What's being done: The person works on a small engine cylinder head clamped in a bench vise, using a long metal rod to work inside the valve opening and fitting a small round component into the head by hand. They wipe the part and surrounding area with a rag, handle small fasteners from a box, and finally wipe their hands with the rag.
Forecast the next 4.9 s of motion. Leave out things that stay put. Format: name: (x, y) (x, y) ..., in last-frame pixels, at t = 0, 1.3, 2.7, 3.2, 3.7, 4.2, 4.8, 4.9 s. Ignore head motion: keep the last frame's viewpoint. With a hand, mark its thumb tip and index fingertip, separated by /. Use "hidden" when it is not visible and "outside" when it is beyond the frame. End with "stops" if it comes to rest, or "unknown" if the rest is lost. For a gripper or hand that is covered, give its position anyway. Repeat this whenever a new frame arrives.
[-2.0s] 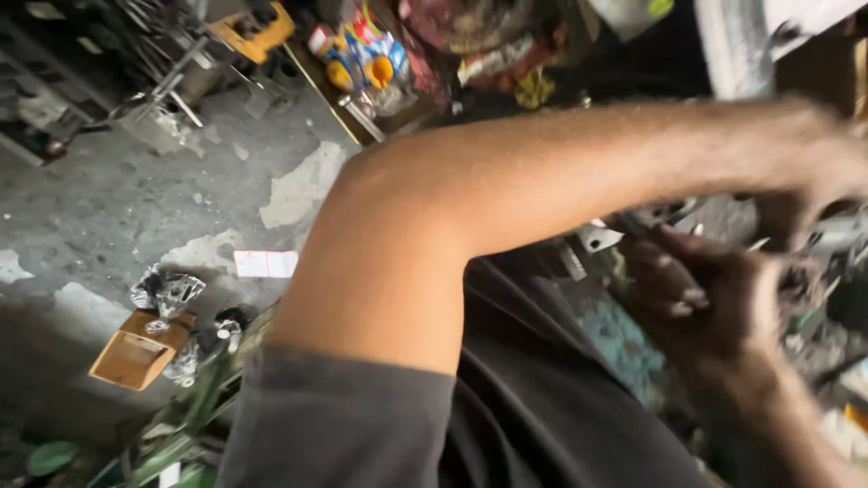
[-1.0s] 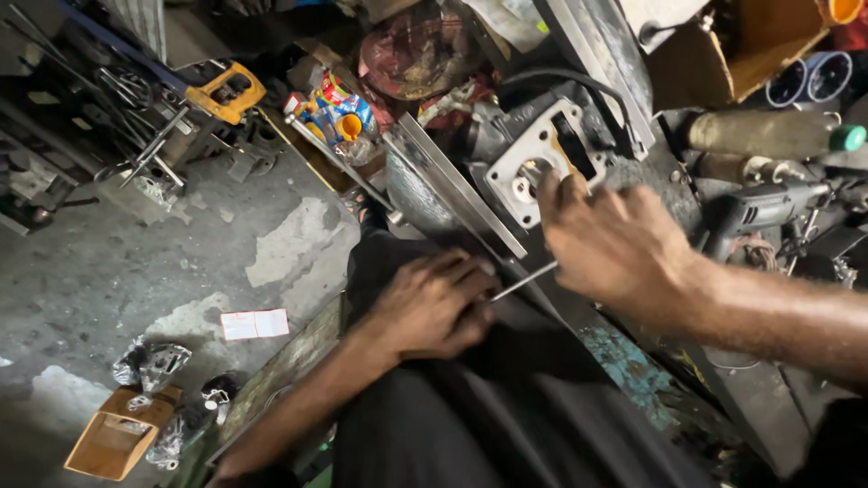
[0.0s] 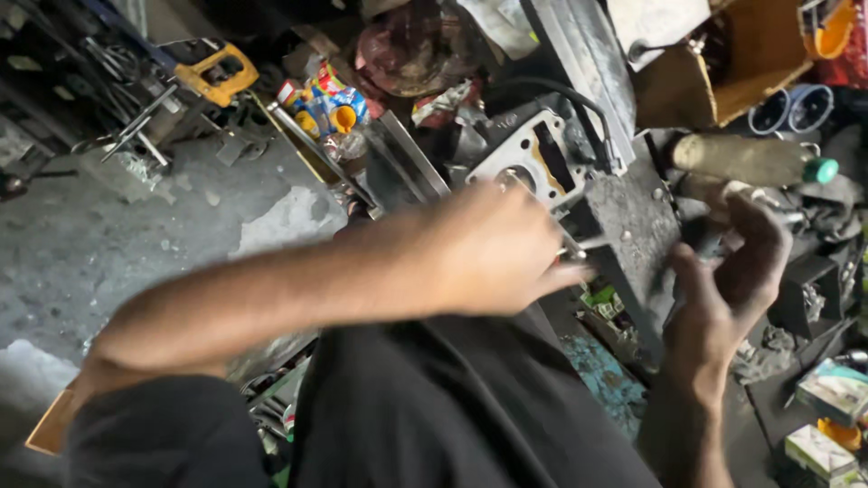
metal T-handle valve seat cutter: (567, 244) (561, 241) (568, 234) (558, 223) (553, 234) (579, 230) (546, 237) (544, 237)
left hand: (566, 257)/(525, 238) (673, 187)/(674, 116) unknown
right hand: (665, 252)/(697, 196) (549, 249)/(546, 239) (591, 239)/(565, 221) (638, 253)/(638, 188) (548, 285)/(558, 208) (620, 228)/(611, 198) (564, 258)/(559, 185) (557, 269)/(556, 203)

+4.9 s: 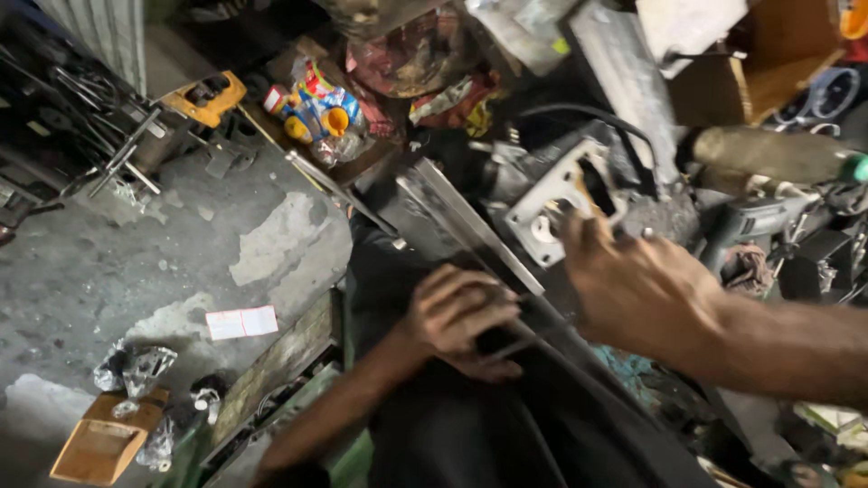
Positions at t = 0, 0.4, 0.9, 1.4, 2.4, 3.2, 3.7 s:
metal T-handle valve seat cutter: (576, 264) (621, 268) (582, 231) (577, 258) (594, 240) (618, 293) (667, 275)
left hand: (529, 362)/(522, 301) (743, 224)/(738, 167) (624, 275)/(580, 274) (508, 343)/(494, 321) (640, 284)/(582, 270) (669, 263)/(700, 185) (728, 159)/(735, 136)
right hand: (592, 295)/(583, 224) (611, 250)/(576, 235) (738, 260)/(750, 236) (600, 261)/(592, 202) (748, 262)/(772, 230) (580, 289)/(587, 213) (752, 355)/(762, 307)

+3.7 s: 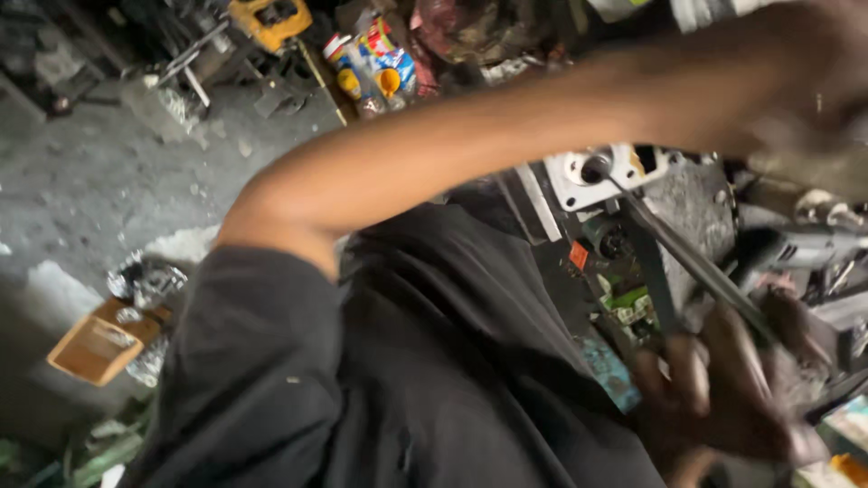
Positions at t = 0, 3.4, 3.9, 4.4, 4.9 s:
metal T-handle valve seat cutter: (698, 264) (650, 261) (583, 257) (593, 209) (616, 236)
left hand: (794, 145)/(807, 122) (501, 78)/(512, 59) (451, 84)/(461, 76) (467, 87)/(477, 81) (475, 94)/(484, 82)
right hand: (775, 357)/(797, 314) (687, 251)/(687, 250) (587, 282)/(594, 248) (643, 222)/(572, 193) (605, 243)/(584, 212)

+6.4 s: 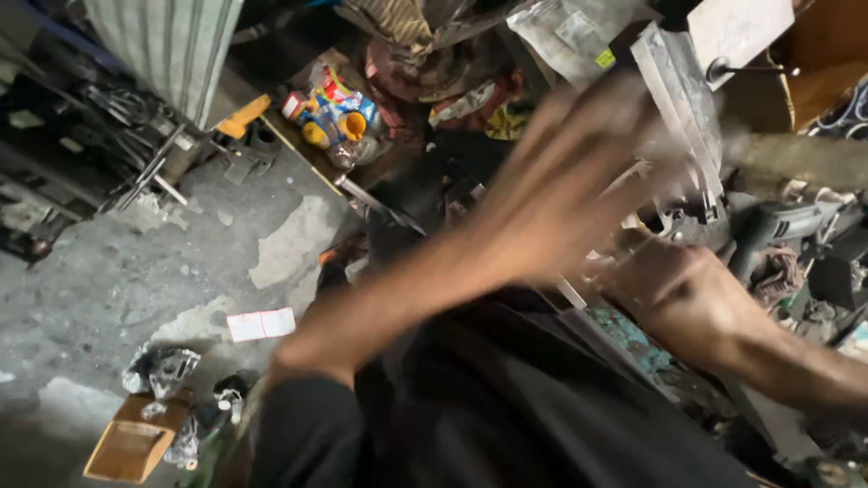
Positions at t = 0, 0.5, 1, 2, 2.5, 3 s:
metal T-handle valve seat cutter: (637, 271) (659, 288) (606, 271) (632, 261) (607, 278) (665, 287)
left hand: (725, 237)/(731, 155) (743, 284)/(640, 251) (554, 353)/(536, 320) (641, 310)/(598, 305) (562, 361)/(574, 322) (752, 268)/(777, 184)
right hand: (626, 291)/(617, 256) (801, 268)/(800, 220) (618, 297)/(623, 248) (798, 278)/(840, 218) (622, 293)/(636, 227) (661, 259)/(620, 254)

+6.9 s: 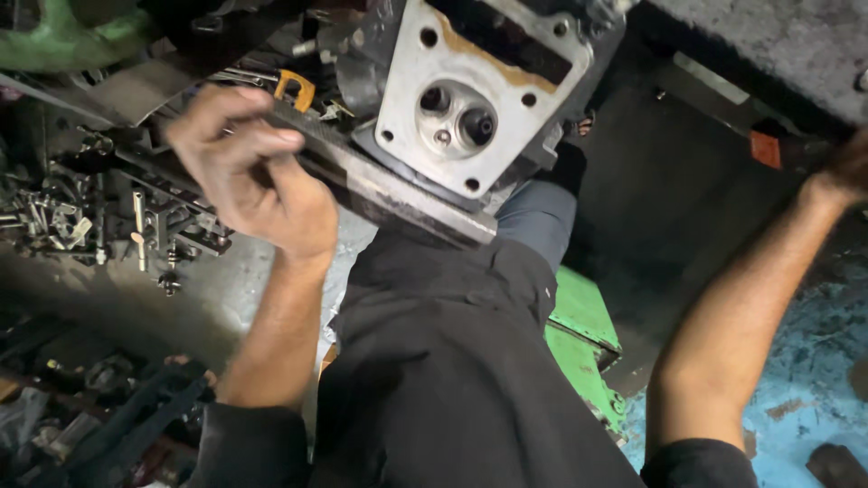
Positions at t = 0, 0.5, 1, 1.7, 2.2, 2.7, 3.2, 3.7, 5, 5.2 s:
metal T-handle valve seat cutter: hidden hidden outside (699, 210) (610, 133) outside outside stops
dirty pink rag: outside outside outside outside outside outside outside outside (719, 167) (637, 152)
left hand: (275, 126)/(283, 135) (302, 115)/(314, 136) (315, 112)/(327, 125) (544, 262)/(571, 236) (614, 156)/(627, 140) outside outside outside (743, 240)/(720, 152) (670, 213)/(675, 147)

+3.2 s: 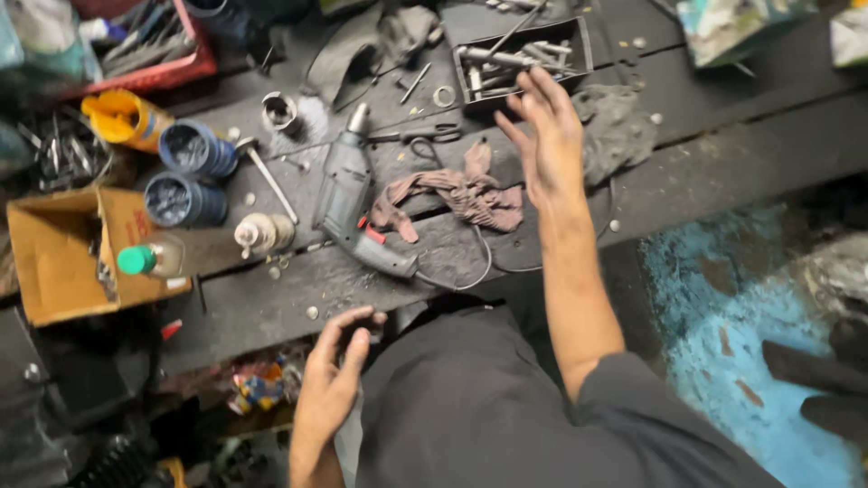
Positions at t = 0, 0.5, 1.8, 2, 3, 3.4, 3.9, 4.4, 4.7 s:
dirty pink rag: (450, 197) (414, 217) outside outside outside outside (224, 375) (212, 309) (225, 319)
left hand: (366, 332)/(371, 309) (402, 275)/(401, 248) (288, 452)/(266, 409) (272, 454)/(259, 415) outside/(271, 469) (246, 478)/(260, 442) (262, 434)/(268, 395) (269, 395)/(279, 377) (282, 390)/(293, 373)
right hand: (522, 110)/(521, 97) (453, 252)/(451, 236) outside outside outside outside (256, 358)/(193, 370) (261, 348)/(199, 338) (275, 312)/(221, 308)

